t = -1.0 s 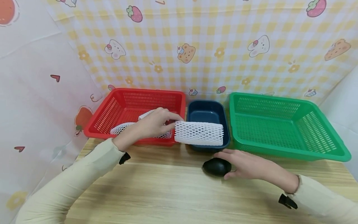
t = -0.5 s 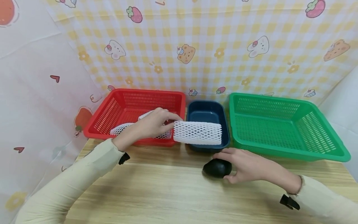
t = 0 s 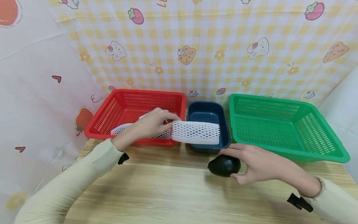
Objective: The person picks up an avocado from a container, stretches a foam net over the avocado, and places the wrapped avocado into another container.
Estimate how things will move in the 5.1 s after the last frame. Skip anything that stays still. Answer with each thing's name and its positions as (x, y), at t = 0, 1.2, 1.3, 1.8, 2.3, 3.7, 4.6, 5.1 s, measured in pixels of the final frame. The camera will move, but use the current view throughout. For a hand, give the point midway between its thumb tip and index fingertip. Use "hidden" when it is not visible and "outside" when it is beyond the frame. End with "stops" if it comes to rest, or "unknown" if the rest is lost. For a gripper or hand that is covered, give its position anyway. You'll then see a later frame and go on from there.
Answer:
dark avocado: (224, 166) (242, 135) (242, 135) (235, 135) (220, 132) (214, 134) (208, 133) (208, 133)
white foam net sleeve: (196, 133) (195, 131) (195, 131) (197, 132) (201, 131) (203, 133) (206, 133) (207, 134)
left hand: (177, 126) (177, 125) (177, 126) (179, 126) (183, 126) (209, 133) (213, 135) (218, 135)
right hand: (224, 166) (244, 138) (244, 138) (236, 135) (223, 130) (223, 134) (217, 135) (220, 134)

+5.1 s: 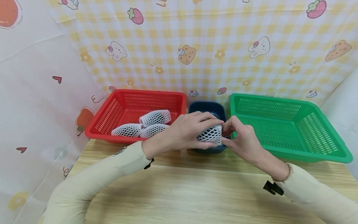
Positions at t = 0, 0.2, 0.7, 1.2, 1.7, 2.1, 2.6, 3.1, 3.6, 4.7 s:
dark avocado: (208, 133) (208, 133) (207, 133) (200, 131) (210, 133) (210, 132) (206, 134) (193, 132) (179, 128) (151, 112)
white foam net sleeve: (207, 134) (208, 133) (207, 134) (201, 132) (212, 135) (210, 132) (207, 134) (194, 132) (181, 128) (152, 112)
left hand: (218, 135) (219, 135) (218, 134) (211, 134) (219, 140) (219, 138) (206, 135) (192, 133) (179, 131) (150, 113)
right hand: (221, 134) (221, 134) (221, 131) (219, 127) (204, 132) (206, 131) (207, 132) (229, 134) (239, 146) (238, 148)

